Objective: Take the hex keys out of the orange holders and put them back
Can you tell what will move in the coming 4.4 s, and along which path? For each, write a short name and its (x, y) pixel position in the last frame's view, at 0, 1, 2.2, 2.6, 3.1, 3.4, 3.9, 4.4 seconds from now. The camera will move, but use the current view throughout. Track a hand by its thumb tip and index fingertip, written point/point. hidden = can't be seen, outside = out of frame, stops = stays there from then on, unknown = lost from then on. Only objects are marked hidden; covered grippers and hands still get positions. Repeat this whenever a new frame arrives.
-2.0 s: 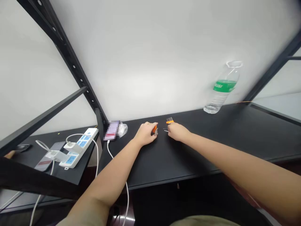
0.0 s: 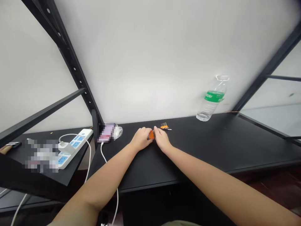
small silver hex key: hidden (161, 135) (152, 131) stops
right hand: (154, 127)/(153, 134) (166, 137)/(166, 137) (155, 132)/(154, 132) (155, 133)/(153, 135) (156, 133)/(153, 135) (156, 133)/(154, 134) (156, 132)/(154, 134) (154, 131)/(154, 134)

